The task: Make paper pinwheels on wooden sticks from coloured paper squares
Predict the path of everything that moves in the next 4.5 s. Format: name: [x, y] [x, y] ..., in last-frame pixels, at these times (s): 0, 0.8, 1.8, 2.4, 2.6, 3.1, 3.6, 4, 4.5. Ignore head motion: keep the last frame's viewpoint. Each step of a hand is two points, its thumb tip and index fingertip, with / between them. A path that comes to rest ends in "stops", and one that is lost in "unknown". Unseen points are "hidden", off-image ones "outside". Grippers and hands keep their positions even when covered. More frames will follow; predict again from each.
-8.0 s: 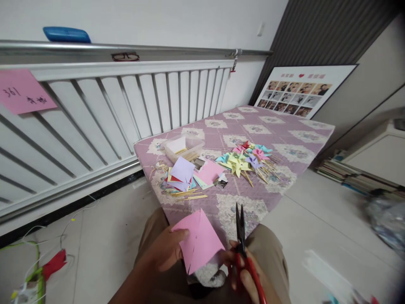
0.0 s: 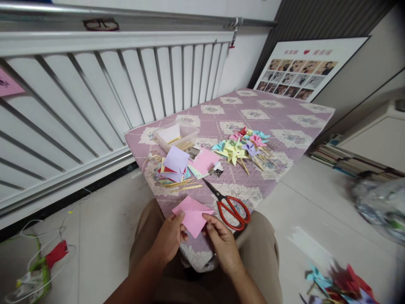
left hand: [187, 212]/[189, 216] [186, 217]/[188, 221] [185, 213]/[194, 213] [198, 219]/[199, 213] [196, 216]/[198, 211] [194, 215]/[196, 210] [194, 218]/[198, 212] [184, 210]/[196, 211] [197, 226]/[201, 224]
right hand: [206, 223]/[203, 215] [209, 223]/[208, 222] [205, 227]/[206, 226] [205, 227]/[206, 226] [206, 227]/[207, 220] [203, 234]/[198, 228] [201, 236]/[195, 237] [201, 239]/[196, 243] [202, 240]/[198, 242]

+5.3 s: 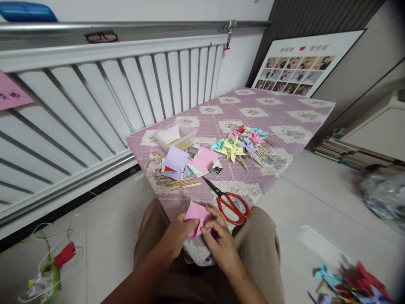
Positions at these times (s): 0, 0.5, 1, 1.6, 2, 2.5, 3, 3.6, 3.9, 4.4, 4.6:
pink paper square with diagonal cuts: [197, 218] [197, 218] [197, 218] [202, 224] [204, 230] [204, 231] [203, 221] [203, 219] [203, 220] [199, 220] [199, 220]
left hand: [201, 221]/[202, 220] [200, 224]/[200, 223] [199, 224]/[201, 223] [200, 227]/[203, 222] [196, 232]/[198, 233] [196, 233]/[194, 232] [194, 216]/[197, 211] [203, 222]/[205, 217] [203, 220]/[205, 219] [200, 218]/[201, 218] [200, 219]/[200, 219]
right hand: [204, 227]/[204, 234] [204, 226]/[207, 234] [204, 226]/[206, 234] [213, 219]/[214, 210] [205, 230]/[202, 224] [199, 235]/[197, 228] [203, 220]/[201, 217] [203, 218]/[201, 215] [203, 218]/[201, 215] [212, 220]/[216, 210] [208, 223]/[210, 221]

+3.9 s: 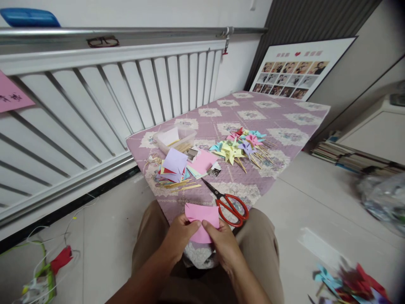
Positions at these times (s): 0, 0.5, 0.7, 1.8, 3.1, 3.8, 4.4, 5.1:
left hand: [202, 222]/[203, 221] [199, 219]/[200, 219] [199, 221]/[199, 220] [201, 225]/[203, 223] [193, 223]/[195, 223] [194, 226]/[197, 227] [196, 224]/[196, 228] [198, 227]/[197, 231]
right hand: [202, 219]/[200, 217] [211, 222]/[215, 212] [207, 224]/[208, 223] [204, 223]/[205, 229] [201, 239]/[197, 234] [201, 244]/[196, 240] [201, 231]/[203, 240] [202, 228]/[208, 238]

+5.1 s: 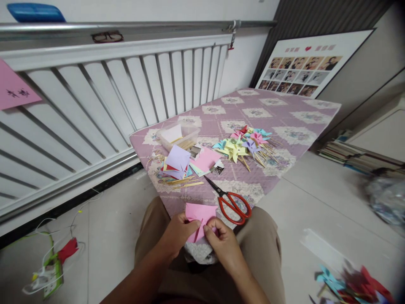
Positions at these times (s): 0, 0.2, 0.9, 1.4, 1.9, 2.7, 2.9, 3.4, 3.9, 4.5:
pink paper square with diagonal cuts: [201, 220] [201, 221] [201, 221] [204, 226] [204, 228] [204, 216] [202, 217] [197, 217] [187, 219] [186, 224]
left hand: [200, 223]/[199, 227] [201, 223]/[200, 227] [199, 222]/[199, 227] [199, 227]/[201, 231] [197, 229]/[197, 234] [206, 233]/[203, 220] [201, 221]/[200, 217] [195, 216]/[194, 219] [188, 217]/[187, 216] [185, 223]/[187, 223]
right hand: [204, 224]/[210, 235] [204, 224]/[210, 235] [204, 224]/[209, 234] [205, 225]/[202, 221] [199, 228]/[197, 222] [202, 215]/[201, 212] [201, 214]/[200, 211] [196, 215]/[195, 211] [197, 220]/[196, 216] [193, 238]/[187, 232]

